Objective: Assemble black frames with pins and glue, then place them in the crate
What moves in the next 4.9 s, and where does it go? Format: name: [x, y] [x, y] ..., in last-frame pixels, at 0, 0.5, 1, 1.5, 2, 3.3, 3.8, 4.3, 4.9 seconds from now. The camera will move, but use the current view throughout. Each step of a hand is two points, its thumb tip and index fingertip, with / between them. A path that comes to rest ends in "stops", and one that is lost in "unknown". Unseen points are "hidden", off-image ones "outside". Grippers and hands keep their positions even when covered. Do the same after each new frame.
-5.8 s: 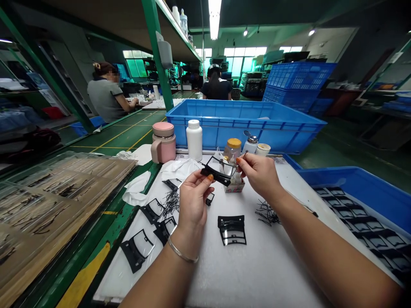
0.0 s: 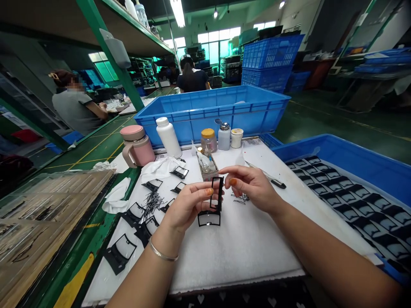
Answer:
black plastic frame with clear window: [217, 193] [216, 180] [230, 161] [228, 160] [228, 161] [212, 179] stops
left hand: [213, 189]/[221, 183] [206, 176]/[207, 171] [237, 205]/[241, 207] [235, 203]/[235, 206] [232, 199]/[236, 198] [216, 187]/[217, 187] [215, 187]/[216, 188] [214, 187]/[216, 189] [213, 183]/[212, 179]
right hand: [228, 179]/[219, 172] [224, 183]/[221, 179] [239, 162]/[238, 163] [239, 162]/[238, 164] [239, 163]/[237, 165] [221, 189]/[212, 181] [222, 189]/[211, 182] [222, 189]/[211, 184] [220, 186]/[214, 184]

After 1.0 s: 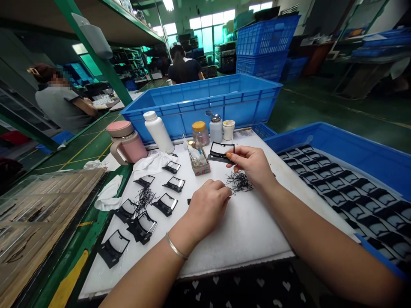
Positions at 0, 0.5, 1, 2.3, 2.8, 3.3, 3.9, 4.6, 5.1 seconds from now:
black plastic frame with clear window: [222, 153] [219, 153] [219, 154] [205, 172] stops
left hand: [227, 197]/[231, 198] [226, 194]/[226, 198] [222, 191]/[225, 190] [205, 179]/[206, 180] [204, 180]/[205, 181] [203, 180]/[205, 181] [201, 176]/[199, 172] [198, 174]/[192, 163] [199, 175]/[193, 163]
right hand: [226, 154]/[226, 155] [226, 154]/[226, 156] [226, 155]/[225, 157] [209, 182]/[201, 174] [211, 182]/[200, 176] [210, 182]/[200, 177] [207, 178]/[202, 177] stops

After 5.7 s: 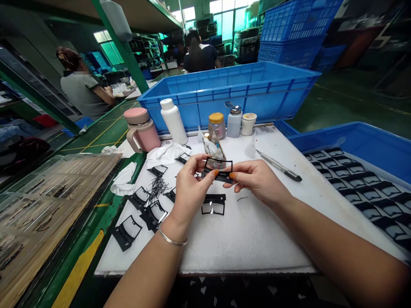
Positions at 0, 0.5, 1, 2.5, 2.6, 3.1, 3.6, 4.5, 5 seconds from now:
left hand: [217, 170]/[211, 157] [216, 171]/[211, 158] [216, 169]/[210, 157] [181, 163]/[186, 162] [195, 166]/[201, 161] [212, 172]/[215, 174] [211, 170]/[215, 172] [216, 172]/[216, 174] [217, 171]/[217, 174]
right hand: [228, 175]/[220, 173] [226, 175]/[220, 173] [227, 176]/[228, 172] [229, 168]/[228, 168] [230, 167]/[227, 168] [227, 169]/[224, 171] [228, 168]/[224, 170] [225, 173]/[222, 170] [225, 173]/[222, 170]

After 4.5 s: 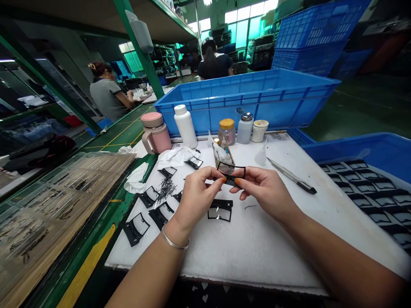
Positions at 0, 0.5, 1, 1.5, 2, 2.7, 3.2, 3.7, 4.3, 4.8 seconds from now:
right hand: [234, 179]/[231, 176] [234, 179]/[230, 176] [232, 180]/[230, 176] [232, 180]/[234, 180] [232, 182]/[233, 183] [232, 185]/[234, 184] [231, 179]/[230, 182] [232, 179]/[233, 185] [233, 181]/[231, 180] [234, 184]/[235, 183]

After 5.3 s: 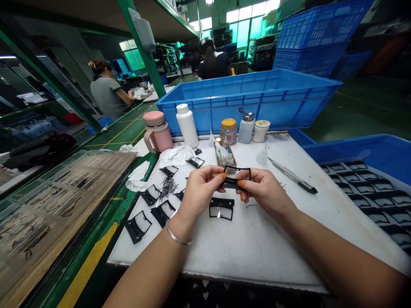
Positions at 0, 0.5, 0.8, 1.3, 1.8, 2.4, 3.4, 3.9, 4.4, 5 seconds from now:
black plastic frame with clear window: [236, 177] [237, 177] [237, 177] [237, 178] [241, 177] [247, 175] [237, 183] [237, 184] [236, 184] [237, 179]
left hand: [230, 173]/[229, 173] [230, 174]/[229, 173] [230, 174]/[229, 173] [229, 174]/[228, 173] [225, 170]/[228, 170] [235, 181]/[243, 175] [235, 179]/[236, 177] [236, 179]/[233, 183] [235, 179]/[234, 182] [235, 179]/[235, 177]
right hand: [237, 181]/[236, 181] [237, 182]/[237, 182] [236, 181]/[236, 181] [236, 181]/[235, 181] [250, 164]/[247, 178] [254, 161]/[249, 175] [241, 175]/[244, 187] [241, 177]/[244, 189] [240, 177]/[244, 188] [243, 173]/[240, 176]

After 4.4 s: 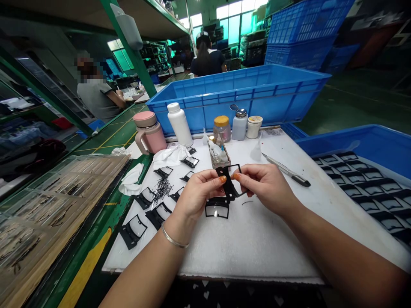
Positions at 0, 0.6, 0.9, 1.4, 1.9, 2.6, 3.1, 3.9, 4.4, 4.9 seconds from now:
black plastic frame with clear window: [229, 182] [230, 177] [237, 180] [236, 181] [233, 175] [232, 176] [231, 175] [232, 177] [228, 176] [228, 177]
left hand: [228, 177]/[227, 180] [227, 177]/[228, 175] [230, 188]/[243, 180] [223, 176]/[225, 168] [221, 175]/[221, 175] [232, 182]/[224, 183] [231, 180]/[226, 183] [233, 182]/[228, 185] [230, 181]/[224, 185] [229, 181]/[223, 184]
right hand: [233, 174]/[237, 186] [236, 171]/[233, 173] [238, 169]/[231, 165] [240, 181]/[231, 163] [241, 177]/[235, 157] [235, 183]/[232, 166] [233, 183]/[233, 180] [236, 186]/[235, 185] [235, 183]/[228, 179] [237, 181]/[226, 179]

